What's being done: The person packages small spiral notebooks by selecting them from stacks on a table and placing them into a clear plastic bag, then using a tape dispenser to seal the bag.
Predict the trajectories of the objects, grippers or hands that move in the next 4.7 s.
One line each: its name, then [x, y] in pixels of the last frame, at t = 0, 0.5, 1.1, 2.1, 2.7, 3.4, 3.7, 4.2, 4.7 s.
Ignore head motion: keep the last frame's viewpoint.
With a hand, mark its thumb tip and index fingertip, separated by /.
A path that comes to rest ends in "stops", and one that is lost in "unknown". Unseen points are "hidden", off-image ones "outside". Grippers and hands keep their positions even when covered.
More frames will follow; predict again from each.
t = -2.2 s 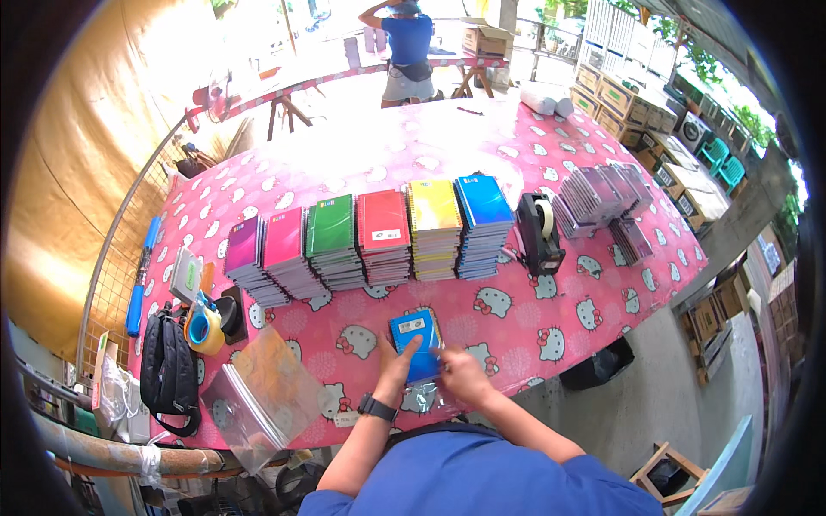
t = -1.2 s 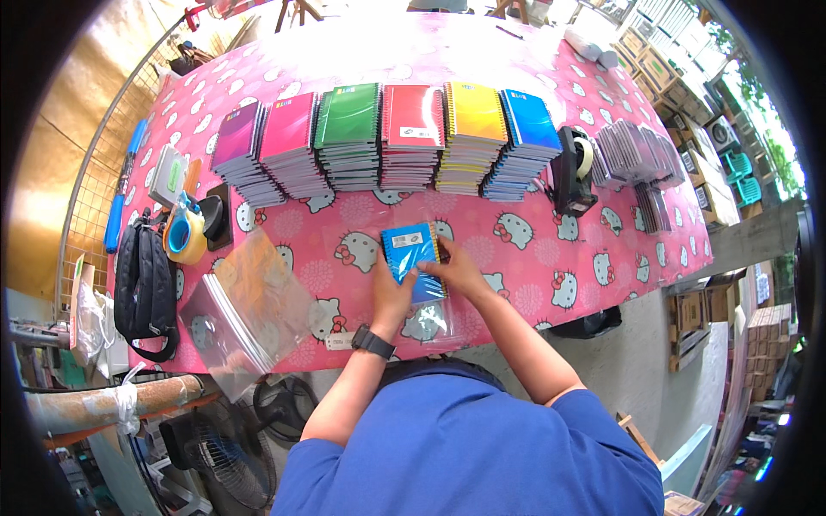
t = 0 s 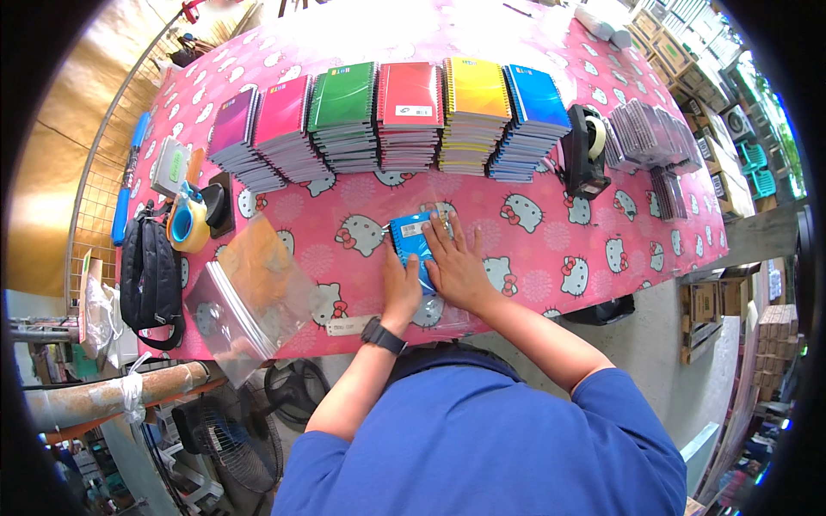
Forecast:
clear plastic wrapper: [429, 267] [391, 256] [427, 266] [422, 267] [416, 265] [424, 263] [430, 266] [431, 262] [428, 234]
left hand: [411, 257]/[387, 232] [375, 281]/[370, 275] [399, 242]/[396, 216] [420, 277]/[417, 235] [422, 272]/[417, 227] [428, 271]/[424, 227] [430, 270]/[425, 225] [411, 236]/[379, 204] [410, 276]/[382, 231]
right hand: [430, 261]/[431, 224] [425, 260]/[427, 229] [415, 245]/[425, 245] [412, 295]/[418, 220] [600, 167]/[602, 167] [575, 210]/[582, 220] [432, 237]/[440, 237] [455, 264]/[455, 254] [442, 279]/[456, 224]

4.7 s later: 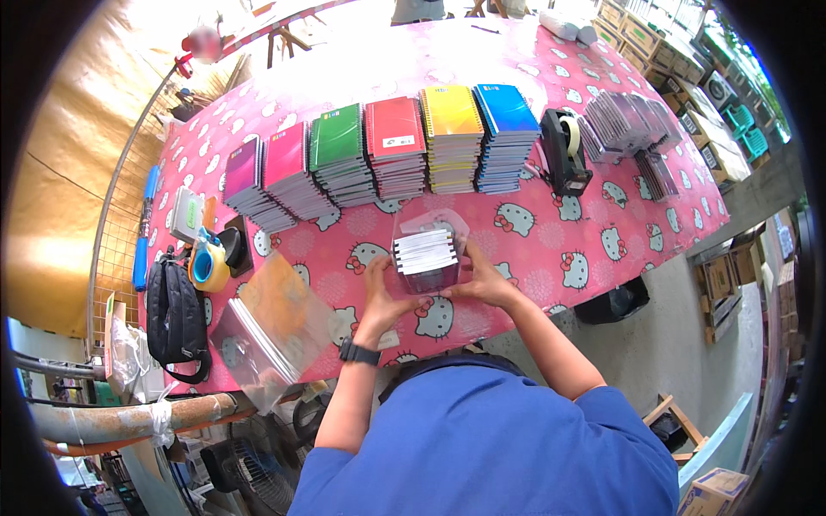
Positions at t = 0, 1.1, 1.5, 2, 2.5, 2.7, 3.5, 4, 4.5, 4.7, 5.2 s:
bundle of small spiral notebooks with blue cover: [426, 259] [423, 270] [422, 275] [422, 273] [429, 272] [433, 273] [421, 272] [425, 273] [425, 279] [415, 284] [420, 285]
clear plastic wrapper: [427, 253] [423, 267] [419, 269] [421, 266] [426, 266] [431, 267] [421, 271] [425, 272] [425, 278] [416, 284] [421, 285]
left hand: [416, 295]/[385, 256] [418, 316]/[431, 275] [416, 314]/[426, 278] [416, 315]/[426, 277] [416, 325]/[435, 277] [414, 328]/[437, 277] [431, 298]/[417, 253] [430, 287]/[419, 264] [446, 312]/[435, 280] [442, 319]/[425, 283] [444, 321]/[431, 282]
right hand: [445, 291]/[450, 239] [459, 311]/[425, 286] [555, 168]/[552, 167] [579, 175]/[578, 181] [415, 249]/[432, 253] [435, 266]/[458, 245] [436, 284]/[428, 264] [432, 290]/[434, 265] [425, 259]/[428, 259] [541, 175]/[543, 168] [579, 191]/[581, 194]

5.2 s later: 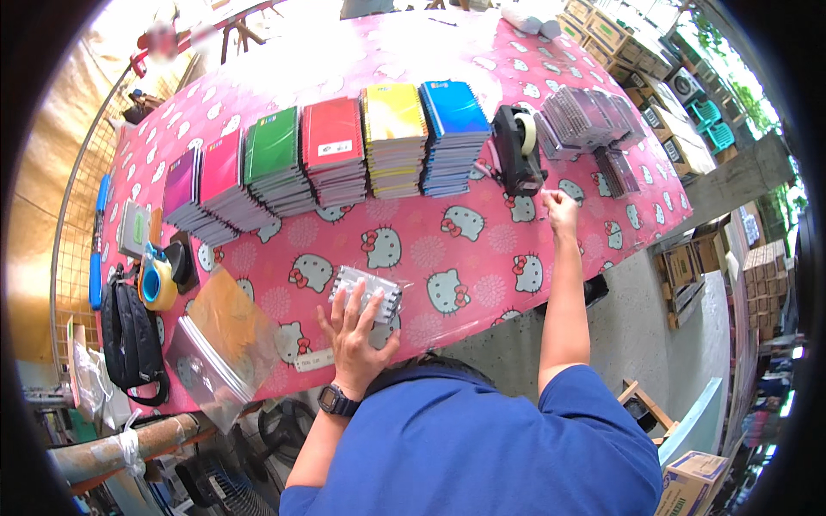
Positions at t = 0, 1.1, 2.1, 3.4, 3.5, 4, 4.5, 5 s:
bundle of small spiral notebooks with blue cover: [366, 297] [400, 283] [411, 285] [398, 282] [399, 281] [407, 283] [401, 285] [410, 283]
clear plastic wrapper: [368, 297] [404, 285] [411, 283] [398, 278] [399, 277] [407, 280] [401, 278] [409, 276]
left hand: [393, 333]/[378, 293] [406, 311]/[406, 234] [415, 314]/[408, 309] [363, 324]/[378, 295] [370, 328]/[391, 294] [380, 313]/[411, 292] [369, 312]/[406, 294] [379, 321]/[419, 296]
right hand: [538, 191]/[540, 192] [441, 323]/[440, 312] [464, 300]/[440, 285] [449, 314]/[407, 307] [449, 318]/[402, 305] [547, 165]/[548, 164] [536, 177]/[536, 181] [435, 242]/[444, 253]

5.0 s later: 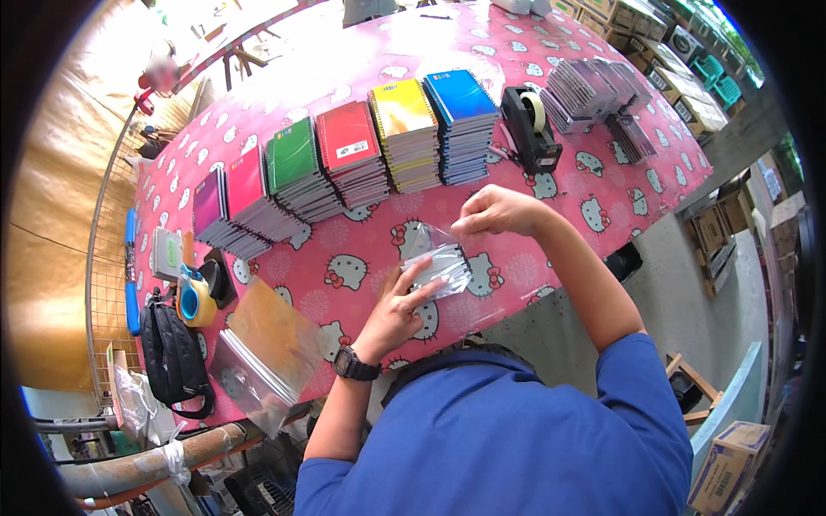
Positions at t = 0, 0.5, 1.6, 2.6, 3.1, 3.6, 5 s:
bundle of small spiral notebooks with blue cover: [438, 272] [435, 275] [432, 275] [428, 281] [429, 282] [427, 282] [587, 202]
clear plastic wrapper: [436, 266] [433, 270] [433, 273] [429, 278] [429, 281] [427, 281] [587, 202]
left hand: [413, 313]/[447, 283] [419, 323]/[447, 283] [421, 274]/[417, 247] [402, 284]/[380, 260] [453, 316]/[438, 283] [449, 318]/[437, 285] [531, 239]/[510, 196]
right hand: [455, 228]/[466, 238] [426, 272]/[444, 266] [427, 273]/[416, 251] [423, 269]/[429, 262] [540, 135]/[549, 144] [477, 194]/[479, 202] [578, 231]/[596, 197]

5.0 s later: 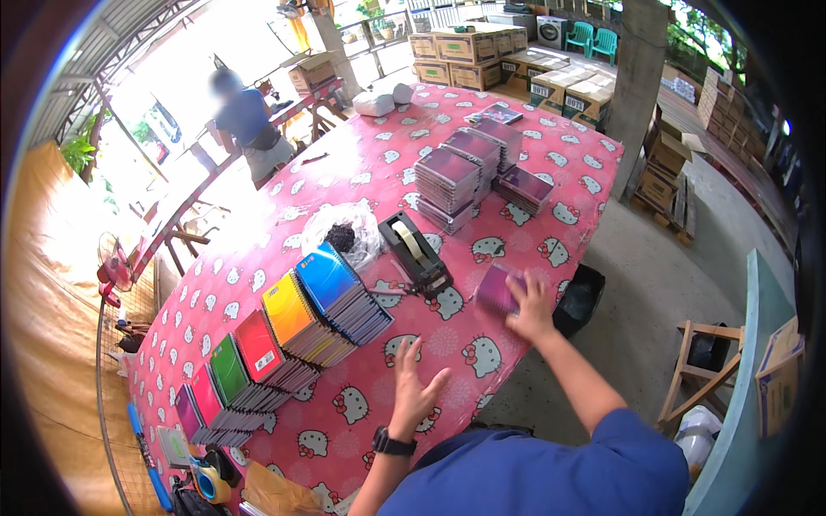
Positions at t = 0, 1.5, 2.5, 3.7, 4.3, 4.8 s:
bundle of small spiral notebooks with blue cover: [501, 292] [502, 210] stops
clear plastic wrapper: [501, 292] [502, 210] stops
clear plastic wrapper: hidden outside [351, 444] [376, 433] [369, 433] [368, 446]
left hand: [445, 368]/[412, 338] outside [333, 444]/[326, 426] [376, 451]/[367, 429] [360, 442]/[332, 426] [306, 489]/[289, 480]
right hand: [508, 317]/[510, 278] outside [378, 475]/[374, 471] [389, 473]/[391, 452] [395, 419]/[390, 388] [208, 441]/[190, 435]

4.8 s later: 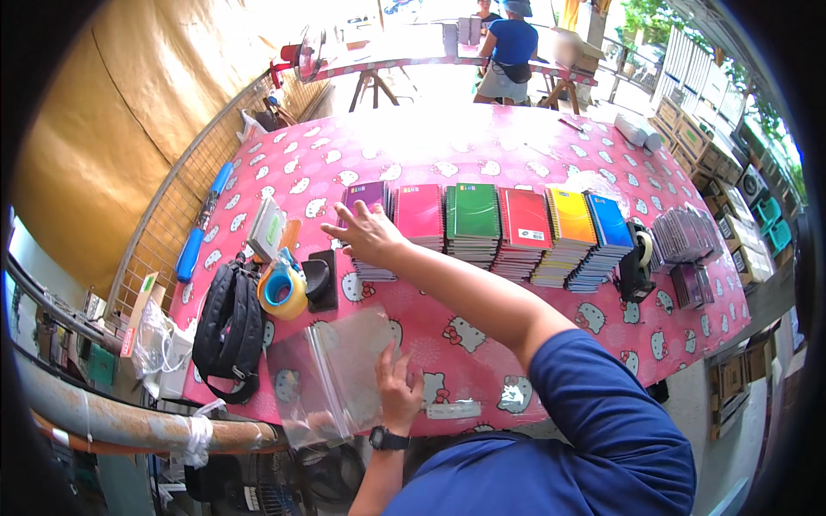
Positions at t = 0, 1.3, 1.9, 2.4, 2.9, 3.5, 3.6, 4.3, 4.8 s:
purple spiral notebook: [366, 203] [484, 364] [472, 367] [469, 364] [479, 360] [469, 359] stops
pink spiral notebook: [418, 212] [410, 242] [497, 365] [494, 364] [504, 364] [493, 365] [494, 364] [491, 364] [475, 363]
green spiral notebook: [472, 212] [472, 212] [471, 204] [470, 203] [480, 215] [464, 209] [471, 205] [472, 240] [500, 365]
left hand: [416, 372]/[409, 352] [485, 356]/[483, 353] [485, 369]/[477, 356] stops
right hand: [348, 253]/[333, 231] [457, 232]/[458, 227] [446, 244]/[440, 222] [454, 231]/[437, 227] [456, 220]/[452, 209] [449, 238]/[448, 228] [450, 233]/[449, 226] [487, 244]/[472, 228] [513, 252]/[514, 233]

